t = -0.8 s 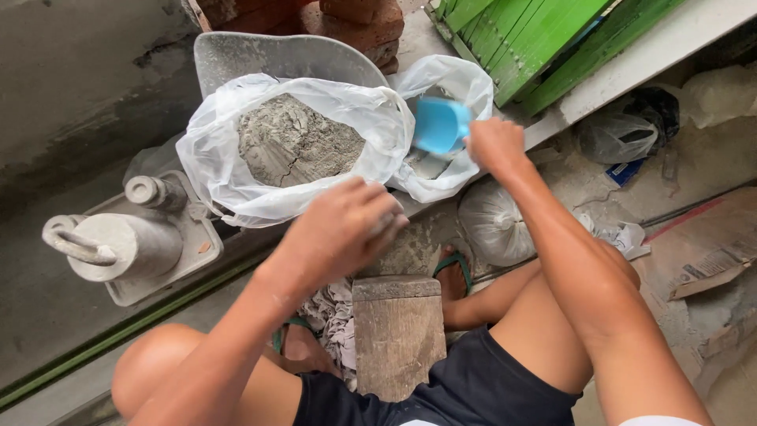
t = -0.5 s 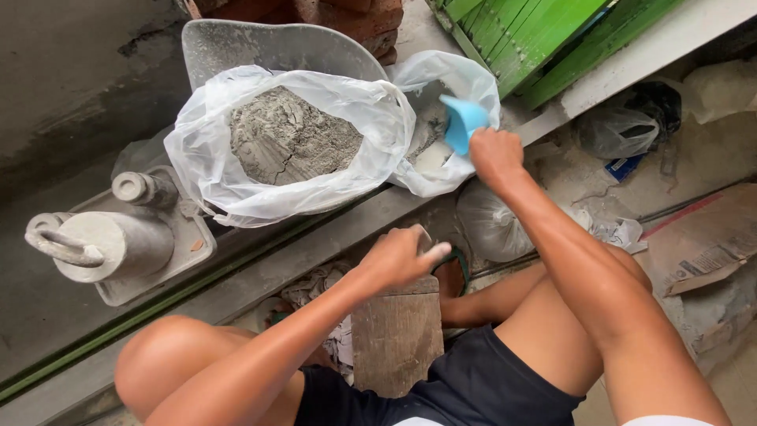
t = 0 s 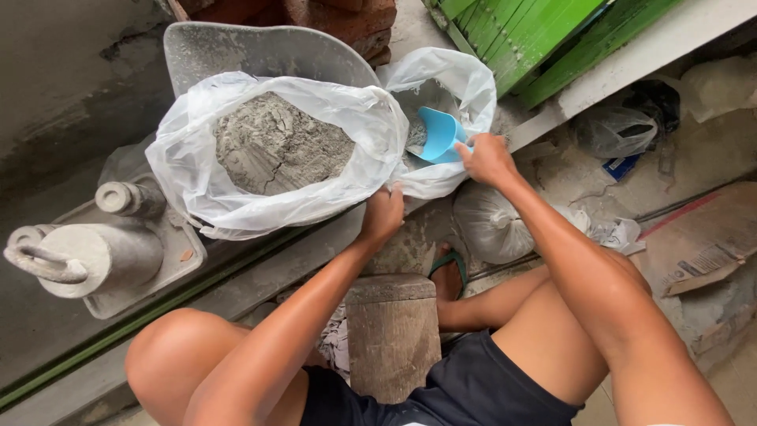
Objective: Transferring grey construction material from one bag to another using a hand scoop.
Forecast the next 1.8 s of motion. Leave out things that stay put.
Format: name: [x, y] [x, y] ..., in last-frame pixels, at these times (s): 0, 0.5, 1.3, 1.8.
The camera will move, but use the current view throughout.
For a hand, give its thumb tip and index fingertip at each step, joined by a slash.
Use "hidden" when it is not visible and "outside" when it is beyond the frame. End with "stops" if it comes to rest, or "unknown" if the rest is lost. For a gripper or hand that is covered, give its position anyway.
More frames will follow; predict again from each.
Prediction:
blue plastic hand scoop: [439, 135] [437, 131] [455, 128] [526, 99]
left hand: [400, 179]/[399, 189] [405, 173]/[407, 181] [419, 219]/[402, 205] [298, 179]/[302, 160]
right hand: [456, 149]/[468, 149] [457, 138]/[463, 141] [488, 145]/[482, 149] [580, 142]/[567, 144]

